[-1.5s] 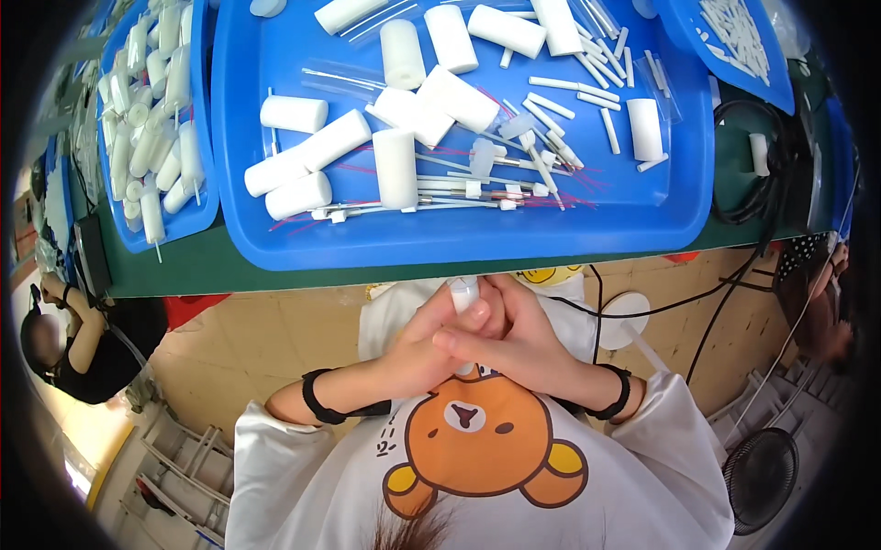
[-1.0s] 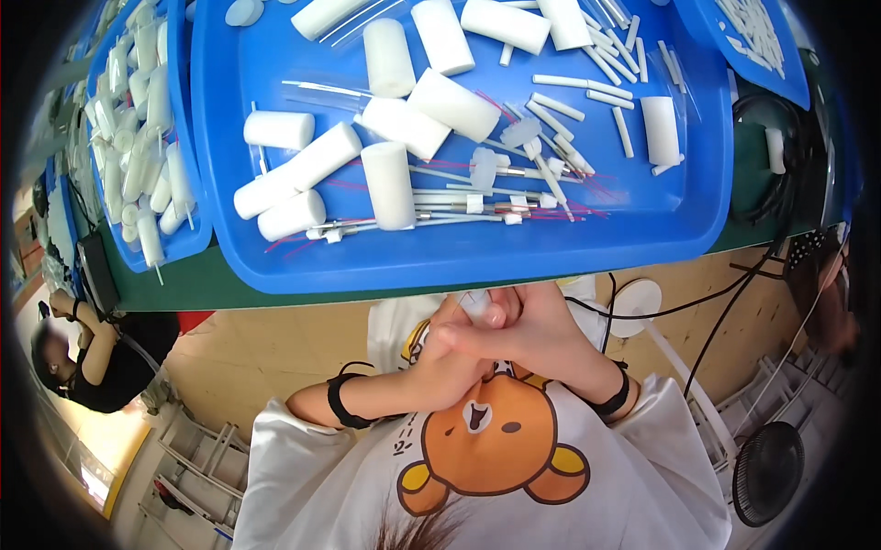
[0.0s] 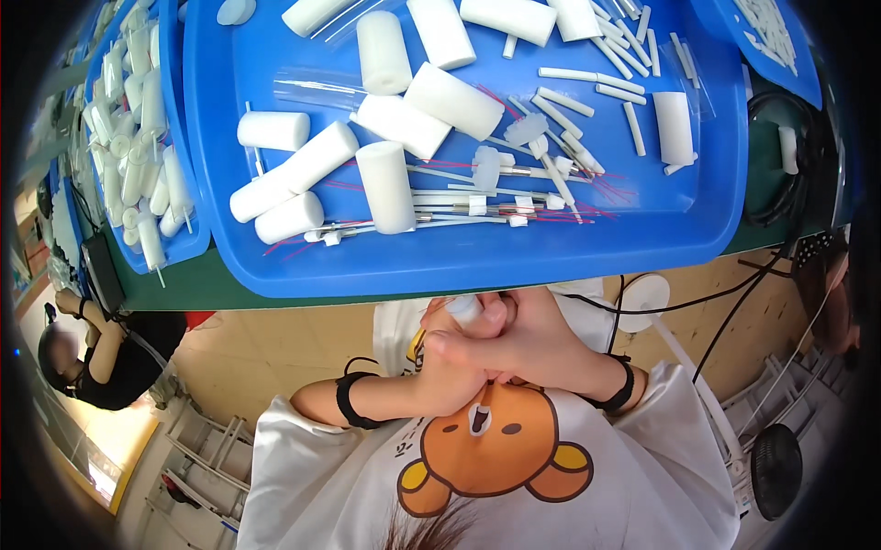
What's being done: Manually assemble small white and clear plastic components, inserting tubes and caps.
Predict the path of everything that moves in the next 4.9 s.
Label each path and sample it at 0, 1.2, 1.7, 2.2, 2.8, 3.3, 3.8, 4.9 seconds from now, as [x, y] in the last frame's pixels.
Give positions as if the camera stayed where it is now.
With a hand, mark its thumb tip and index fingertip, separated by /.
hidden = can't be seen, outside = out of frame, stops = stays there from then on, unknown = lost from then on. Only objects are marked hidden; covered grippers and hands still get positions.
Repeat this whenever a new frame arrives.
capped clear tube with white filling: [465, 311] [460, 309] [460, 308] [460, 308] [449, 308] [388, 383] [85, 218] [63, 158]
white foam cylinder: [385, 187] [385, 187] [385, 187] [385, 187] [385, 187] [385, 187] [385, 187] [396, 227]
translucent cap with red-wired stem: [486, 169] [486, 169] [486, 169] [486, 169] [486, 169] [486, 169] [486, 169] [572, 111]
left hand: [497, 321]/[500, 323] [498, 328]/[495, 316] [486, 323]/[492, 305] [463, 319]/[484, 310] [475, 315]/[484, 319] [422, 391]/[440, 343] [102, 294]/[79, 236] [376, 256]/[378, 186]
right hand: [436, 339]/[439, 290] [429, 363]/[429, 291] [426, 344]/[421, 288] [422, 340]/[429, 293] [415, 350]/[421, 290] [433, 353]/[413, 314] [411, 357]/[405, 352] [595, 146]/[614, 79]

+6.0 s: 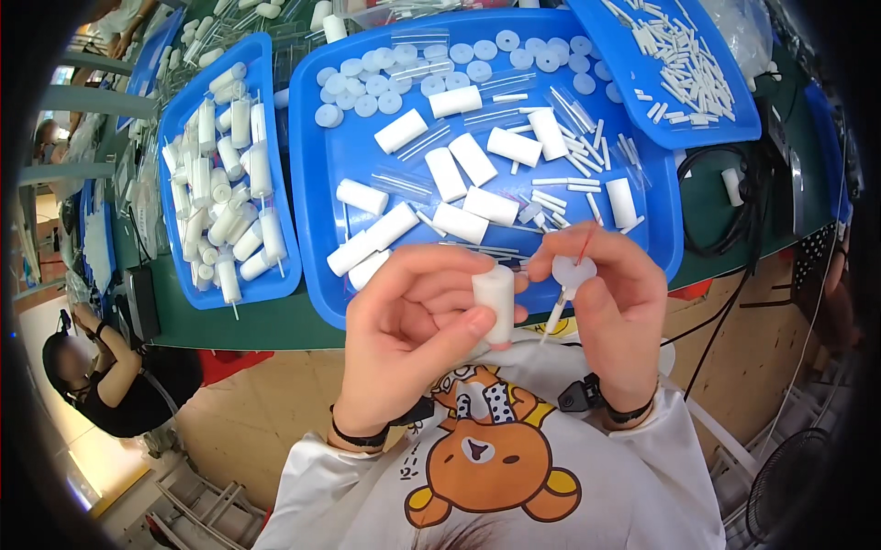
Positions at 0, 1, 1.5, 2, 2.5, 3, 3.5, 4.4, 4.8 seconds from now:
white foam cylinder: [493, 304] [504, 309] [499, 307] [537, 333] [596, 281] [577, 299] [590, 322] [554, 356] [532, 342]
translucent cap with red-wired stem: [571, 274] [513, 279] [514, 280] [554, 329] [642, 284] [625, 317] [641, 321] [600, 349] [561, 329]
clear plastic tube: [401, 184] [401, 184] [401, 184] [401, 184] [401, 184] [417, 190] [489, 322] [503, 361] [505, 356]
left hand: [488, 326]/[481, 263] [491, 310]/[492, 247] [499, 332]/[468, 271] [516, 354]/[511, 326] [403, 211]/[410, 183] [419, 208]/[412, 178] [480, 333]/[490, 276] [517, 388]/[515, 324] [519, 369]/[523, 323]
right hand: [565, 299]/[549, 247] [491, 306]/[498, 252] [521, 297]/[502, 257] [507, 373]/[518, 295] [597, 305]/[615, 267] [563, 348]/[591, 287] [577, 353]/[607, 302] [534, 380]/[548, 328] [513, 359]/[516, 288]

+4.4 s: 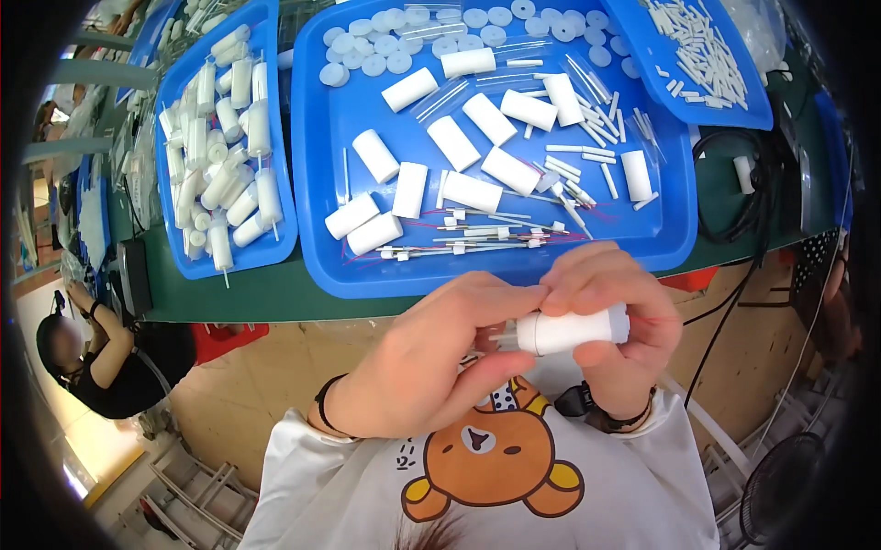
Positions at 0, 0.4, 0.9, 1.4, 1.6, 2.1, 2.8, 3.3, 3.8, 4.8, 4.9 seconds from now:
white foam cylinder: [567, 331] [544, 315] [537, 313] [515, 313] [512, 314] [500, 321] [507, 365] [515, 348] [494, 344] hidden hidden
translucent cap with red-wired stem: [618, 324] [575, 302] [550, 291] [525, 286] [520, 292] [504, 306] [520, 350] [521, 325] [493, 325] hidden hidden
clear plastic tube: [512, 335] [514, 330] [525, 328] [511, 328] [507, 329] [495, 338] [505, 379] [516, 360] [493, 357] hidden hidden
left hand: [527, 365]/[529, 293] [530, 344]/[535, 294] [526, 327]/[561, 309] [512, 307]/[554, 270] [509, 318]/[554, 281] [497, 312]/[543, 292] [502, 349]/[540, 331] [515, 343]/[541, 328] [488, 335]/[508, 358] [490, 332]/[492, 364] [492, 332]/[494, 365]
right hand: [547, 355]/[567, 296] [526, 331]/[532, 250] [564, 305]/[558, 263] [542, 301]/[550, 275] [527, 308]/[536, 278] [523, 322]/[522, 295] [539, 366]/[539, 360] [520, 362]/[529, 322] [495, 346]/[477, 327] [457, 349]/[456, 320] [457, 350]/[455, 321]

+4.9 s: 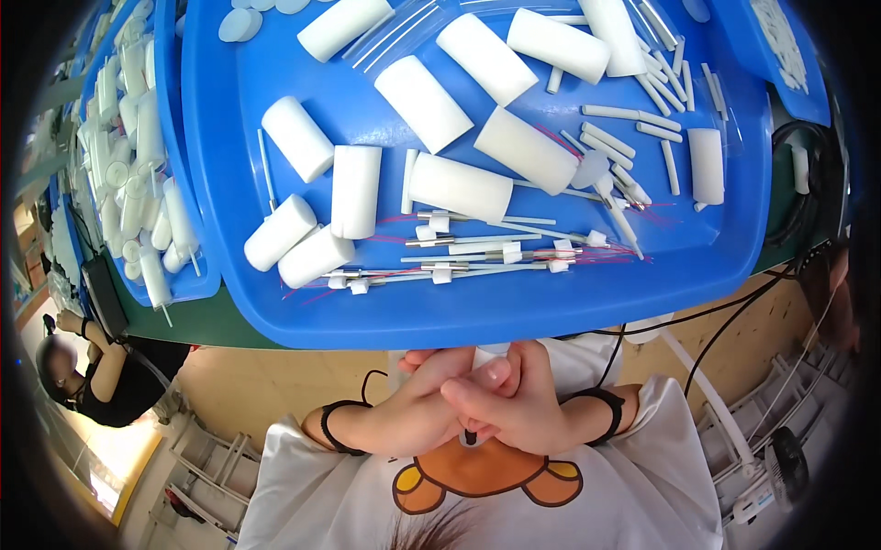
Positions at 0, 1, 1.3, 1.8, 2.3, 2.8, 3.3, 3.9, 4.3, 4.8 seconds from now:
white foam cylinder: hidden [494, 346] [484, 365] [479, 347] [481, 351] [480, 344] [475, 347] [469, 419] [454, 449] [481, 442]
translucent cap with red-wired stem: hidden [491, 330] [471, 347] [476, 337] [479, 345] [478, 339] [474, 342] [460, 389] [446, 419] [484, 407]
clear plastic tube: hidden [494, 350] [486, 371] hidden hidden hidden hidden [470, 425] [455, 454] [479, 448]
left hand: [492, 354]/[493, 390] [498, 365]/[515, 360] [466, 380]/[507, 358] [491, 356]/[501, 363] [504, 361]/[509, 356] [503, 352]/[505, 353] [501, 351]/[511, 337] [440, 411]/[499, 420] [396, 452]/[477, 459] [440, 436]/[498, 433]
right hand: [447, 387]/[444, 337] [463, 394]/[465, 326] [463, 412]/[472, 318] [445, 390]/[462, 322] [466, 385]/[472, 316] [471, 374]/[471, 312] [468, 378]/[462, 334] [459, 471]/[452, 361] [452, 482]/[461, 425] [459, 468]/[494, 421]

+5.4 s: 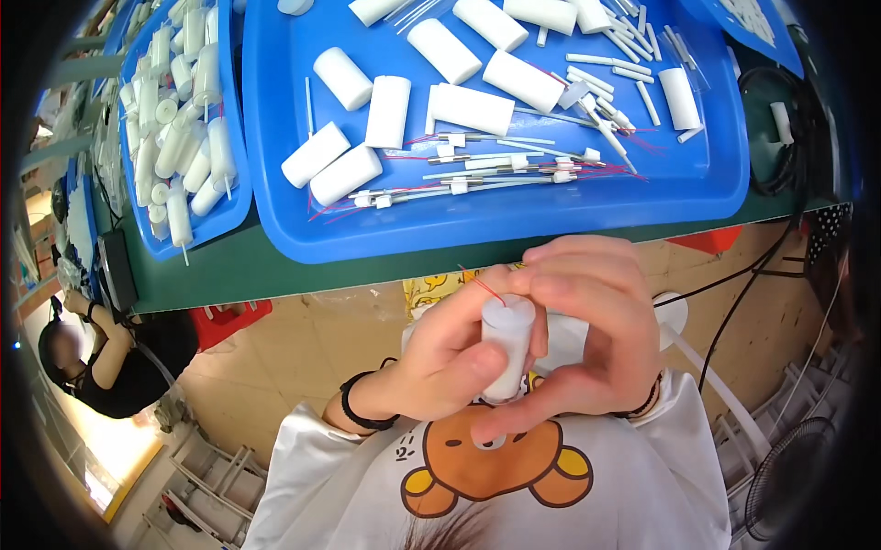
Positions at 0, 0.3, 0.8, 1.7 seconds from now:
white foam cylinder: [504, 353] [498, 363] [507, 345] [477, 334]
translucent cap with red-wired stem: [508, 313] [502, 322] [513, 308] [483, 300]
clear plastic tube: [502, 360] [496, 369] [504, 351] [473, 345]
left hand: [467, 357]/[539, 295] [451, 344]/[551, 336] [475, 360]/[534, 302] [443, 324]/[517, 302]
right hand: [479, 395]/[525, 295] [472, 390]/[521, 316] [483, 378]/[534, 316] [479, 404]/[512, 293]

